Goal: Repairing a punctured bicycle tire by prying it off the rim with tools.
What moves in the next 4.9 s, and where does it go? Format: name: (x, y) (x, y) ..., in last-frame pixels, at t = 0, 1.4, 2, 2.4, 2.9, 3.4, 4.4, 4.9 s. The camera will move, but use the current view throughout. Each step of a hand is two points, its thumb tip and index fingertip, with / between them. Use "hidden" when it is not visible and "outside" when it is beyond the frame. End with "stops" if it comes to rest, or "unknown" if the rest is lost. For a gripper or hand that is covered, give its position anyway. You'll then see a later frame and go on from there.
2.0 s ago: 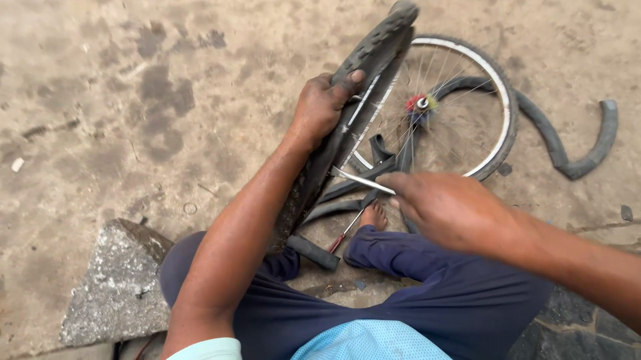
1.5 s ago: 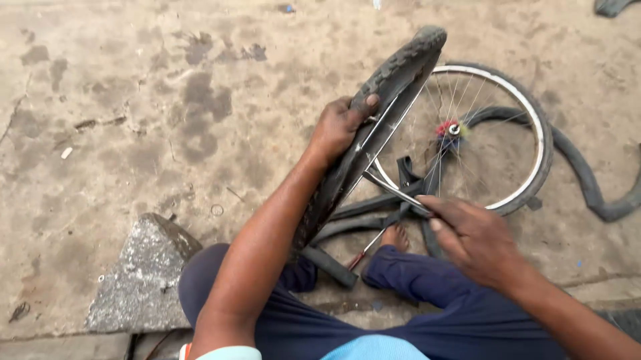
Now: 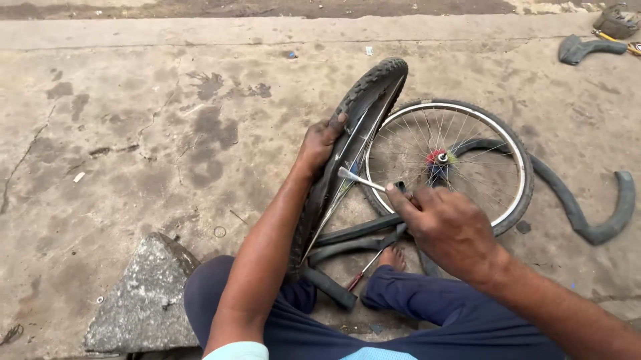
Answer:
bicycle wheel with knobby black tire and blue-yellow hub brush: (349, 165) (351, 152) (351, 145) (351, 164) (372, 156) (380, 131) (352, 159) hidden
flat screwdriver with dark brown handle: (383, 188) (371, 190) (366, 182) (374, 206) (405, 215) (398, 194) (379, 265) (399, 204)
left hand: (343, 113)/(348, 129) (326, 111)/(328, 124) (332, 100)/(339, 111) (322, 124)/(321, 124) (379, 104)/(363, 119) (391, 83)/(378, 92) (324, 90)/(312, 93) unknown
right hand: (405, 215)/(385, 191) (402, 212)/(376, 191) (397, 210)/(367, 179) (398, 222)/(379, 204) (437, 247)/(412, 215) (428, 225)/(403, 191) (383, 267)/(381, 261) (398, 217)/(398, 209)

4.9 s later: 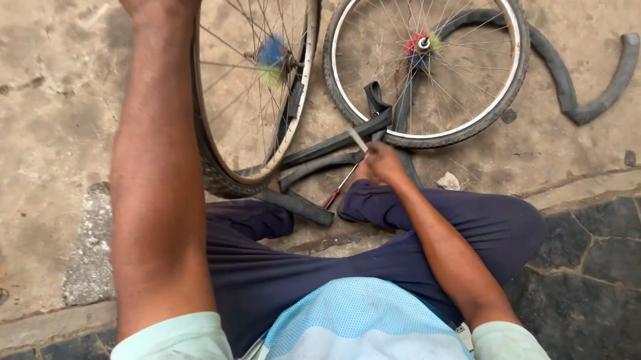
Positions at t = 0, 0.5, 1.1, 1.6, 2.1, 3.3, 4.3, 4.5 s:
bicycle wheel with knobby black tire and blue-yellow hub brush: hidden hidden (265, 119) (283, 143) (304, 132) (292, 150) (297, 154) (296, 147)
flat screwdriver with dark brown handle: (365, 147) (344, 210) (377, 127) (423, 127) (428, 135) (388, 147) (388, 162) (380, 164)
right hand: (364, 162)/(364, 152) (349, 216)/(352, 212) (381, 145)/(377, 138) (438, 152)/(429, 123) (454, 159)/(430, 122) (398, 194)/(396, 150) (404, 206)/(394, 161) (387, 200)/(386, 160)

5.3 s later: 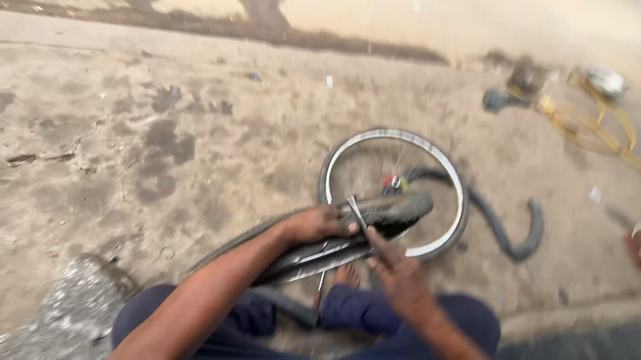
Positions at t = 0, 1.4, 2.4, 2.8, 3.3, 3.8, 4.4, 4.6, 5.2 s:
bicycle wheel with knobby black tire and blue-yellow hub brush: (320, 240) (305, 213) (313, 209) (313, 208) (316, 205) (319, 215) (316, 217) (319, 212) (311, 205)
flat screwdriver with dark brown handle: (366, 230) (338, 180) (313, 111) (309, 119) (302, 121) (309, 147) (305, 155) (309, 159) (303, 139)
left hand: (355, 218)/(357, 213) (335, 163)/(321, 164) (320, 152)/(305, 155) (319, 153)/(307, 154) (319, 154)/(307, 154) (323, 164)/(310, 166) (325, 163)/(308, 159) (321, 156)/(304, 166) (318, 150)/(298, 138)
right hand: (372, 256)/(373, 225) (361, 168)/(370, 178) (300, 68)/(303, 75) (290, 85)/(294, 89) (229, 104)/(229, 72) (227, 102)/(247, 82) (257, 87)/(257, 96) (264, 98)/(259, 102) (265, 72)/(265, 78)

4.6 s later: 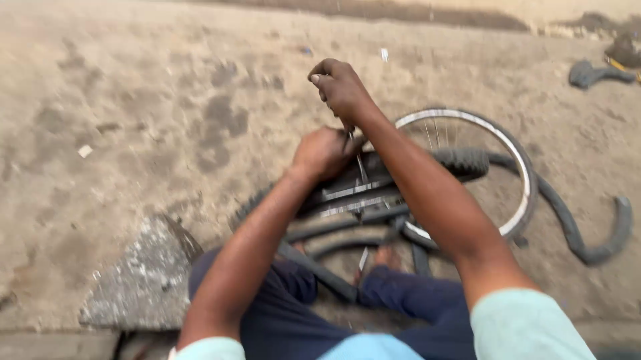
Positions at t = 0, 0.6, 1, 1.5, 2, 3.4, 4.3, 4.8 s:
bicycle wheel with knobby black tire and blue-yellow hub brush: (359, 192) (351, 185) (354, 177) (353, 187) (355, 190) (345, 178) (347, 174) (354, 177)
flat screwdriver with dark brown handle: (353, 138) (348, 117) (348, 122) (348, 126) (351, 137) (370, 97) (468, 144) (455, 170)
left hand: (365, 135)/(347, 145) (363, 129)/(343, 116) (372, 129)/(355, 126) (344, 131)/(342, 131) (372, 154)/(348, 151) (340, 113)/(327, 128) (341, 104)/(330, 118) (394, 137)/(362, 126)
right hand: (312, 74)/(307, 78) (314, 47)/(313, 52) (305, 75)/(313, 84) (321, 84)/(334, 95) (339, 121)/(338, 117) (383, 35)/(378, 50) (518, 132)/(508, 127) (476, 188)/(464, 166)

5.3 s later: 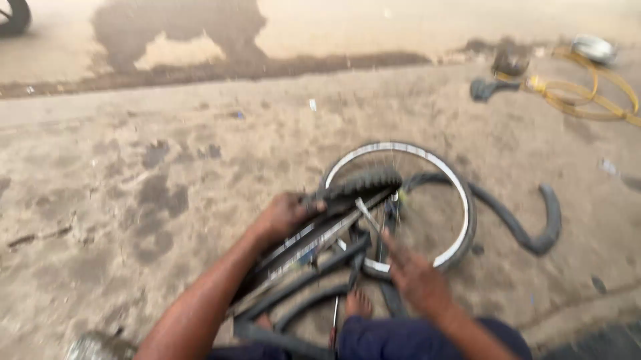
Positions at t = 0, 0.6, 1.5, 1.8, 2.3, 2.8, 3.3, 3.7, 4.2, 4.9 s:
bicycle wheel with knobby black tire and blue-yellow hub brush: (311, 242) (305, 269) (302, 264) (289, 243) (298, 251) (279, 248) (291, 246) (297, 245) (305, 238) (303, 232)
flat screwdriver with dark brown handle: (379, 228) (382, 241) (384, 223) (392, 224) (383, 221) (400, 203) (405, 222) (406, 224) (407, 218) (374, 210)
left hand: (323, 206)/(310, 209) (312, 200)/(307, 210) (318, 206)/(310, 223) (309, 205)/(302, 218) (306, 185)/(309, 203) (314, 204)/(306, 209) (317, 207)/(320, 222) (325, 205)/(332, 211) (329, 200)/(328, 205) (327, 186)/(331, 194)
right hand: (389, 264)/(387, 236) (377, 247)/(372, 216) (376, 241)/(373, 210) (394, 249)/(387, 220) (378, 241)/(373, 215) (392, 217)/(379, 195) (404, 238)/(399, 218) (396, 244)/(391, 218) (399, 233)/(398, 207) (372, 241)/(376, 212)

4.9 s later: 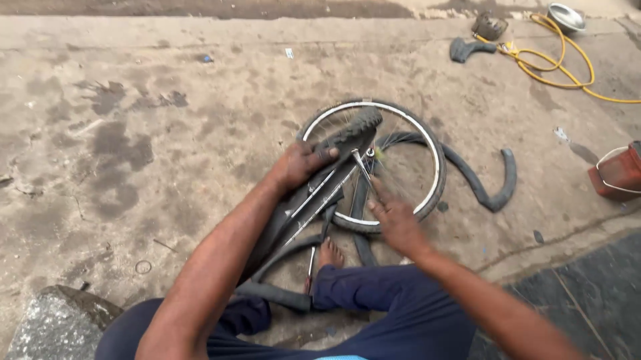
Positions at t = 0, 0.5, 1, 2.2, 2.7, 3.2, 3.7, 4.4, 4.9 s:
bicycle wheel with knobby black tire and blue-yellow hub brush: (309, 195) (315, 206) (315, 203) (302, 198) (284, 172) (285, 177) (260, 170) (271, 173) (267, 172)
flat screwdriver with dark brown handle: (371, 183) (412, 186) (392, 176) (309, 329) stops
screwdriver with red handle: (309, 275) (309, 275) (309, 275) (309, 275) (309, 275) (309, 275) (318, 263) (316, 278) (328, 234)
left hand: (335, 151)/(336, 161) (346, 164)/(339, 173) (352, 161)/(349, 143) (293, 162)/(262, 160) (261, 143)/(235, 155) (252, 141)/(231, 150) (205, 116)/(189, 127) (256, 101)/(226, 113) (253, 89)/(228, 100)
right hand: (372, 206)/(376, 180) (414, 193)/(410, 178) (389, 187)/(391, 168) (257, 211)/(258, 193) (223, 211)/(231, 205) (279, 206)/(284, 191) (309, 280)/(307, 277) (305, 290)/(309, 275) (330, 227)/(331, 234)

